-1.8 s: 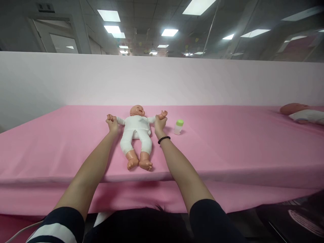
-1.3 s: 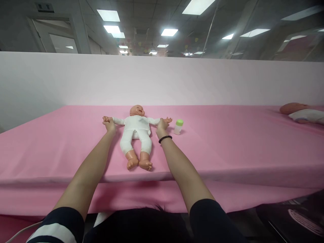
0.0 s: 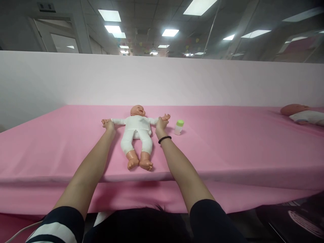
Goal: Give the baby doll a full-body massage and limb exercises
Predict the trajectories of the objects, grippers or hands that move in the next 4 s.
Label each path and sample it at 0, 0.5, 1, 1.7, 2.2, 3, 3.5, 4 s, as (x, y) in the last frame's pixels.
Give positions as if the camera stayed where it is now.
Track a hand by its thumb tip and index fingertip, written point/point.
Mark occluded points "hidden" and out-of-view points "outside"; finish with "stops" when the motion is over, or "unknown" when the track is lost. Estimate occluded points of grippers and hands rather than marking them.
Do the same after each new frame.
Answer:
left hand: (112, 121)/(108, 120) (115, 118)/(112, 116) (129, 123)/(129, 119) (113, 118)/(110, 118) (110, 122)/(107, 121) (110, 121)/(106, 120) (106, 121)/(106, 122) (105, 121)/(106, 122)
right hand: (159, 117)/(161, 115) (157, 118)/(160, 115) (146, 123)/(142, 119) (157, 116)/(159, 115) (164, 123)/(164, 121) unknown

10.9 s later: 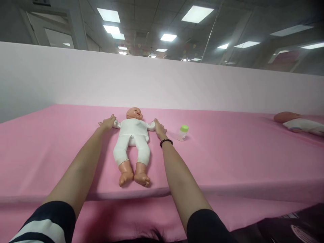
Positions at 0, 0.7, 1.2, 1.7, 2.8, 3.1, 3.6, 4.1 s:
left hand: (115, 118)/(116, 120) (112, 132)/(114, 130) (113, 135)/(115, 137) (115, 135)/(116, 131) (121, 118)/(117, 121) (112, 123)/(112, 120) (112, 136)/(118, 136) (120, 114)/(119, 119)
right hand: (154, 119)/(153, 120) (159, 135)/(158, 130) (157, 140)/(152, 138) (157, 137)/(153, 134) (147, 119)/(149, 120) (152, 122)/(151, 117) (155, 136)/(154, 138) (149, 113)/(150, 118)

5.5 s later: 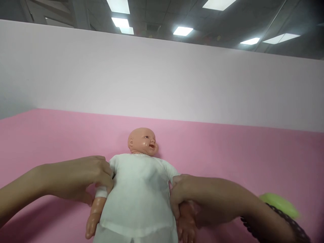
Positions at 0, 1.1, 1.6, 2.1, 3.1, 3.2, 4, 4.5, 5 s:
right hand: (189, 224)/(184, 229) (201, 203)/(174, 202) (195, 205)/(172, 202) (199, 221)/(180, 220) (171, 144)/(168, 151) (170, 145)/(168, 152) (179, 148)/(182, 149) (194, 150)/(199, 153) (202, 150)/(206, 151)

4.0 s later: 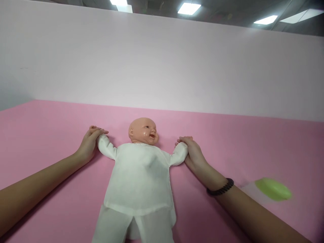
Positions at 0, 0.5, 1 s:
right hand: (179, 138)/(183, 139) (194, 140)/(199, 142) (202, 140)/(206, 141)

